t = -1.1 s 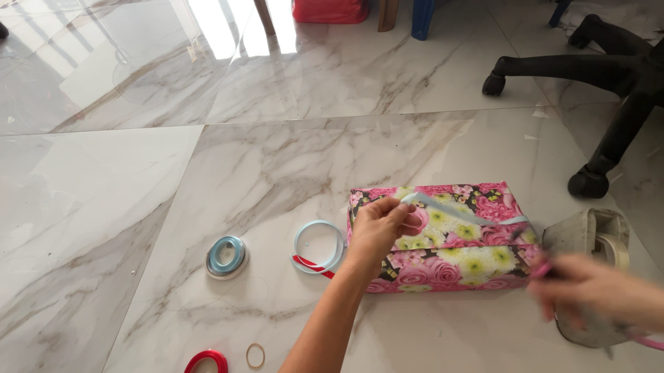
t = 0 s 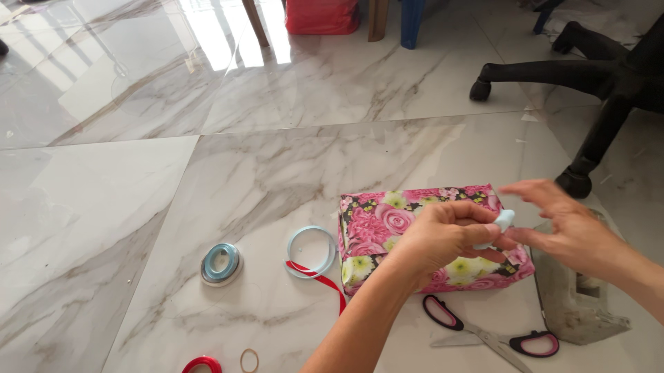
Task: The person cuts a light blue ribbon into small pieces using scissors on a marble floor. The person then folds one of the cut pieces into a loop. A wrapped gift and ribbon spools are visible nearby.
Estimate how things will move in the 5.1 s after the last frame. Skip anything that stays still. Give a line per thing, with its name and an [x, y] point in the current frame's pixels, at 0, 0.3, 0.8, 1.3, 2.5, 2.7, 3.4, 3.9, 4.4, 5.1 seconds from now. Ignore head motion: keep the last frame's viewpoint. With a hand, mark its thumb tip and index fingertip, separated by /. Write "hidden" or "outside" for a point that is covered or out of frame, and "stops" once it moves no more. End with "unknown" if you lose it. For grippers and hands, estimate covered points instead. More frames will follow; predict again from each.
light blue ribbon piece: [503, 221] [519, 212] [540, 227] [535, 216] [588, 198] [593, 182] [575, 191] [580, 196] [579, 199] [569, 204]
left hand: [494, 226]/[498, 224] [501, 199]/[502, 209] [488, 188]/[475, 163] [506, 212]/[501, 215] [557, 190]/[541, 202] [551, 185]/[549, 197] [577, 219]/[567, 223] [574, 225]/[559, 232] [572, 217]/[564, 217] [563, 216]/[560, 210]
right hand: [507, 230]/[503, 203] [537, 213]/[534, 211] [549, 208]/[554, 219] [543, 204]/[560, 220] [577, 168]/[557, 188] [602, 150]/[571, 171] [607, 151]/[590, 170] [611, 151]/[600, 164] [612, 155]/[594, 162] [620, 155]/[586, 168]

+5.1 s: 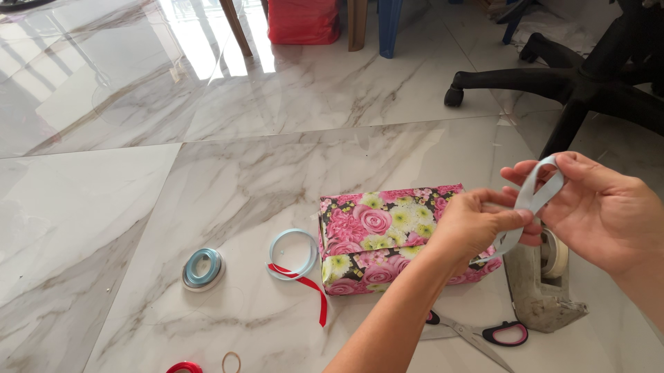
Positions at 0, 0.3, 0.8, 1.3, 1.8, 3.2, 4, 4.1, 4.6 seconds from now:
light blue ribbon piece: [530, 200] [509, 189] [543, 186] [506, 224] [502, 196] [515, 192] [512, 186] [515, 184] [523, 190]
left hand: [525, 211]/[523, 206] [510, 199]/[509, 201] [518, 209]/[519, 222] [487, 199]/[486, 225] [494, 195]/[502, 213] [516, 194]/[514, 209] [510, 192]/[505, 199] [516, 192]/[510, 197] [516, 194]/[511, 204]
right hand: [571, 153]/[543, 166] [570, 170]/[530, 181] [544, 186]/[524, 190] [523, 226]/[506, 214] [526, 216]/[514, 198] [528, 205]/[532, 198] [521, 205]/[524, 195] [524, 204]/[526, 195] [527, 205]/[530, 197]

